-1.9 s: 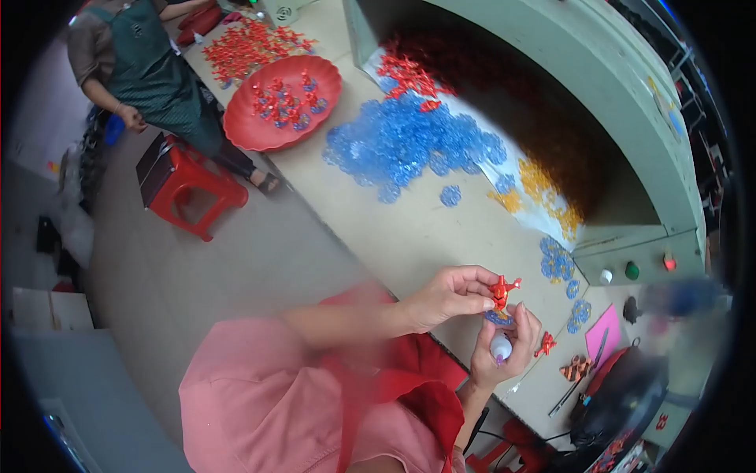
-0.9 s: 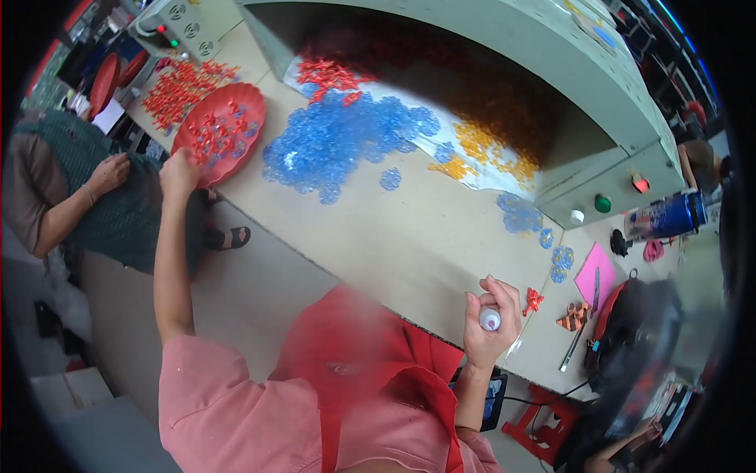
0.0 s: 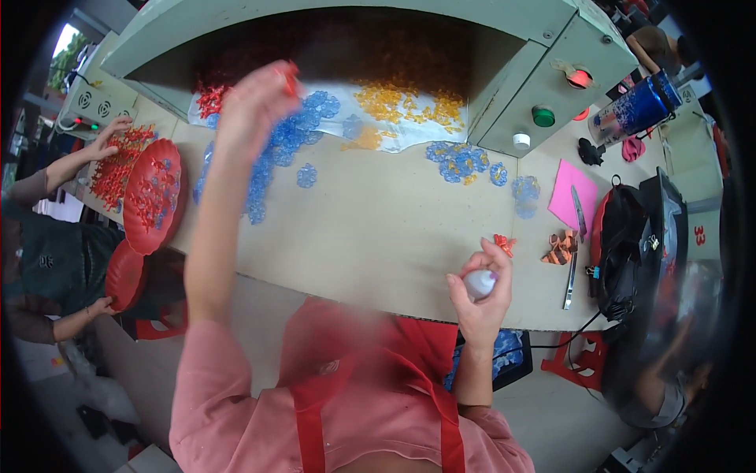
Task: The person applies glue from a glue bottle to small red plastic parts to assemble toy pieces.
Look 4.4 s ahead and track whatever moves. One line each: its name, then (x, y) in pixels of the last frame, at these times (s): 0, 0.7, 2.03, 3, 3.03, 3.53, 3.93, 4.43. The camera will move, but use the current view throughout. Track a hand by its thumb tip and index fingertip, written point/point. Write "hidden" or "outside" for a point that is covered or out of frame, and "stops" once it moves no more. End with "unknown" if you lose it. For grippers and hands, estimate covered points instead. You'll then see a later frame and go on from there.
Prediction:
white glue bottle with purple nozzle: (478, 284) (446, 337) (454, 331) (449, 333) (449, 333) (532, 256) (531, 208) (473, 310)
red plastic toy figure: (289, 79) (396, 238) (392, 233) (395, 241) (395, 240) (396, 239) (397, 246) (410, 252)
blue plastic base with yellow peg: (526, 208) (526, 208) (526, 208) (526, 208) (526, 208) (526, 208) (520, 199) (433, 297)
left hand: (276, 76)/(289, 70) (384, 247)/(401, 219) (380, 242)/(395, 218) (382, 249)/(397, 223) (383, 249)/(397, 222) (378, 241)/(397, 221) (380, 252)/(400, 233) (395, 258)/(411, 234)
right hand: (455, 276)/(481, 245) (422, 328)/(445, 307) (432, 320)/(453, 300) (426, 323)/(445, 304) (426, 323)/(444, 304) (514, 250)/(529, 231) (518, 208)/(536, 197) (435, 303)/(444, 290)

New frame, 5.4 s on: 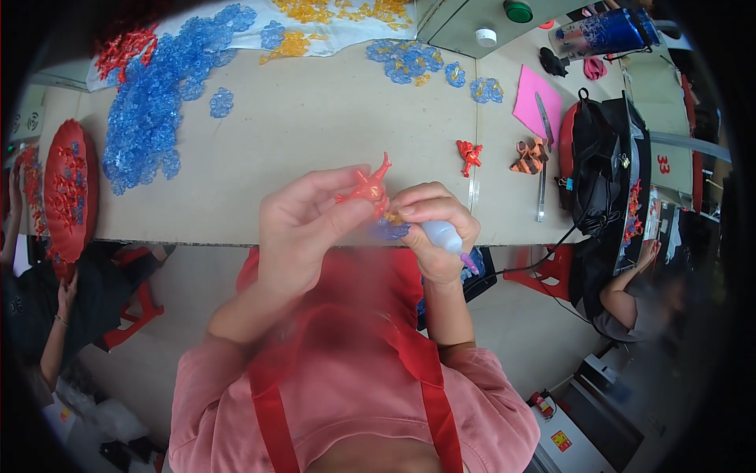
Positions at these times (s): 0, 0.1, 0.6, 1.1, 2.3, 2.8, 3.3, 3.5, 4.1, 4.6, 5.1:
white glue bottle with purple nozzle: (441, 234) (441, 236) (436, 239) (426, 248) (408, 243) (399, 239) (403, 245) (404, 242) (403, 245) (417, 244) (420, 227)
red plastic toy figure: (371, 188) (371, 188) (367, 188) (367, 185) (357, 177) (353, 175) (366, 176) (365, 173) (366, 182) (372, 180) (368, 166)
blue plastic base with yellow peg: (391, 227) (392, 227) (388, 223) (379, 225) (368, 218) (362, 215) (368, 217) (367, 214) (370, 222) (376, 222) (378, 204)
left hand: (357, 203)/(360, 163) (358, 202)/(359, 159) (358, 203)/(362, 163) (352, 195)/(361, 161) (342, 198)/(343, 164) (338, 199)/(343, 163) (348, 199)/(353, 163) (349, 195)/(354, 161) (352, 204)/(360, 170) (358, 204)/(364, 172) (357, 191)/(363, 164)
right hand: (390, 228)/(404, 213) (390, 227)/(404, 213) (389, 221)/(402, 207) (386, 220)/(394, 210) (374, 217)/(378, 206) (361, 219)/(380, 194) (364, 218)/(395, 200) (369, 216)/(397, 195) (367, 218)/(383, 207) (370, 219)/(389, 210) (374, 208)/(396, 190)

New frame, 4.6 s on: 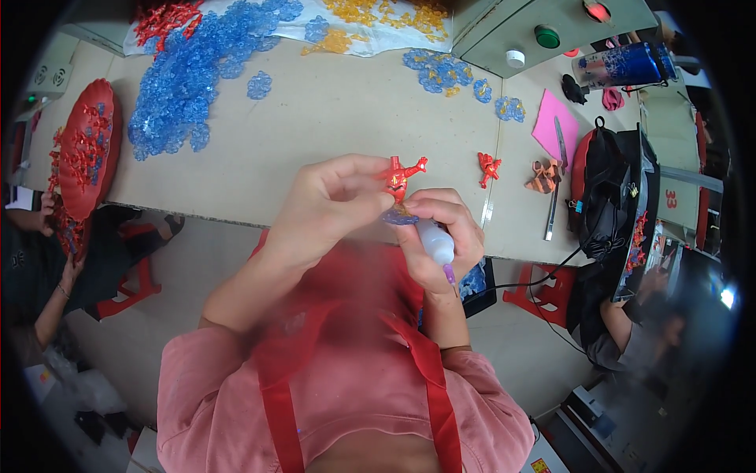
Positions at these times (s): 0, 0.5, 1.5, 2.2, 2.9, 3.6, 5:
white glue bottle with purple nozzle: (436, 242) (438, 228) (426, 269) (425, 264) (415, 220) (430, 212) (461, 214)
red plastic toy figure: (399, 177) (397, 164) (378, 202) (375, 197) (145, 121) (94, 168) hidden
blue plastic base with yellow peg: (400, 215) (403, 200) (381, 237) (379, 235) (162, 132) hidden hidden
left hand: (384, 198)/(392, 169) (384, 185)/(391, 162) (361, 224)/(375, 187) (356, 226)/(373, 183) (161, 138)/(154, 120) (105, 178)/(92, 176) (335, 137)/(363, 125)
right hand: (392, 214)/(413, 206) (397, 205)/(420, 189) (390, 231)/(409, 228) (391, 226)/(397, 216) (382, 190)/(404, 167) (399, 185)/(412, 170) (433, 215)/(469, 178)

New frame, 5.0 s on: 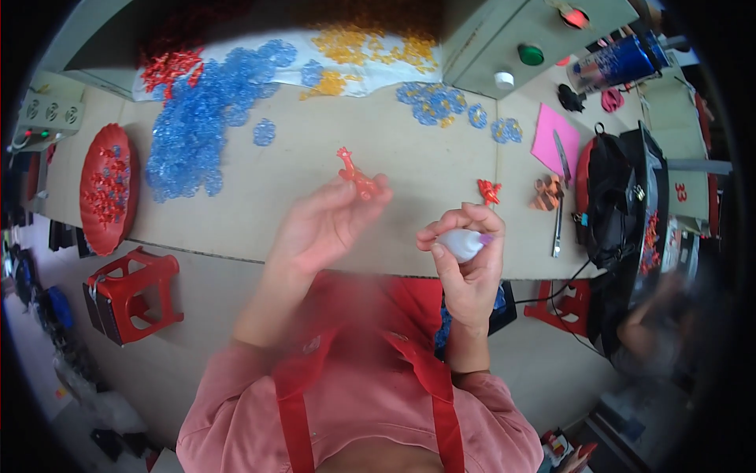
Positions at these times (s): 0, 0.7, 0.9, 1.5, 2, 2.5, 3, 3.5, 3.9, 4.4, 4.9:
white glue bottle with purple nozzle: (459, 245) (445, 306) (444, 304) (450, 302) (449, 303) (449, 305) (477, 263) (528, 136) (546, 233) (463, 272) (455, 273)
red plastic toy figure: (358, 177) (373, 202) (372, 203) (372, 200) (374, 203) (374, 205) (356, 195) (366, 199) (388, 196) (390, 214) (390, 218)
blue plastic base with yellow peg: (513, 131) (513, 131) (513, 131) (513, 131) (513, 131) (513, 131) (513, 131) (514, 131) (505, 212) (409, 255) (415, 251)
left hand: (336, 181)/(363, 167) (357, 209)/(367, 175) (358, 212)/(366, 176) (360, 208)/(369, 179) (357, 204)/(375, 189) (358, 209)/(370, 183) (347, 201)/(356, 174) (350, 202)/(364, 178) (369, 200)/(387, 181) (374, 224)/(388, 200) (377, 230)/(386, 204)
right hand: (434, 247)/(465, 210) (421, 294)/(444, 275) (422, 293)/(441, 272) (427, 290)/(447, 269) unknown

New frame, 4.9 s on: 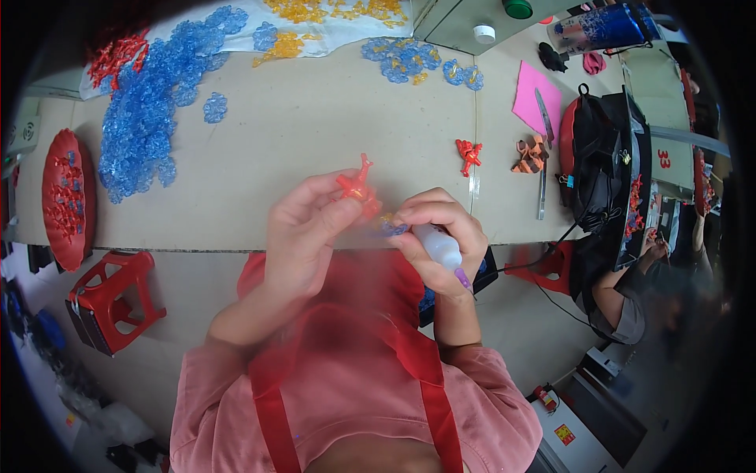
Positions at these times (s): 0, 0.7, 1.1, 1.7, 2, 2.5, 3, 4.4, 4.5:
white glue bottle with purple nozzle: (439, 246) (443, 256) (434, 261) (433, 270) (423, 277) (424, 262) (399, 275) (412, 257) (411, 257)
blue plastic base with yellow peg: (392, 226) (384, 231) (384, 233) (388, 238) (379, 237) (383, 232) (371, 229) stops
right hand: (389, 236)/(404, 223) (392, 238)/(404, 231) (390, 236)/(401, 226) (389, 238)/(403, 231) (387, 240)/(396, 234) (382, 235)/(400, 225) (384, 236)/(381, 225) (383, 222)/(385, 213) (382, 222)/(384, 213)

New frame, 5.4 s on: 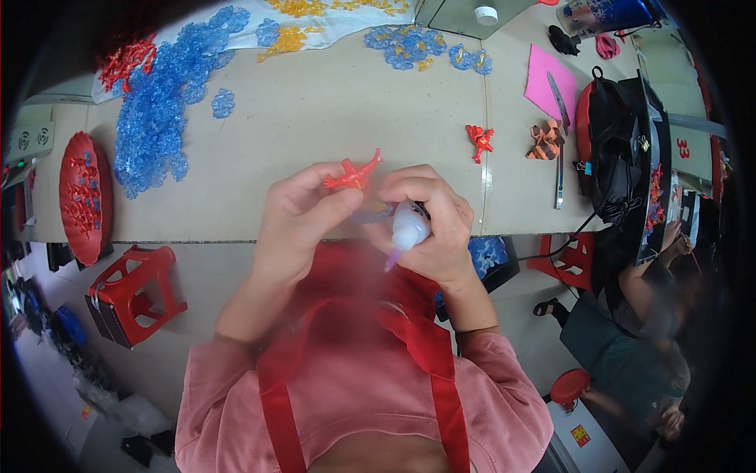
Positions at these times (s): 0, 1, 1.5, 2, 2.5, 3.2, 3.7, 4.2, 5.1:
white glue bottle with purple nozzle: (409, 226) (404, 235) (405, 239) (401, 248) (401, 267) (402, 259) (396, 231) (378, 192) (395, 196)
red plastic toy figure: (356, 176) (353, 170) (355, 173) (350, 182) (347, 193) (352, 187) (350, 160) (62, 243) hidden
blue plastic base with yellow peg: (372, 213) (371, 209) (371, 214) (358, 220) (357, 233) (362, 228) (360, 200) hidden hidden
left hand: (353, 193)/(361, 172) (350, 190)/(359, 172) (352, 197)/(365, 177) (337, 195)/(354, 164) (337, 207)/(348, 180) (338, 207)/(352, 169) (338, 183)/(353, 154) (69, 238)/(63, 234) (69, 161)/(65, 158)
right hand: (370, 211)/(391, 189) (372, 210)/(386, 169) (370, 218)/(382, 176) (361, 223)/(387, 195) (366, 232)/(394, 206) (373, 223)/(396, 192) (360, 205)/(389, 166) (342, 180)/(351, 132) (360, 185)/(365, 160)

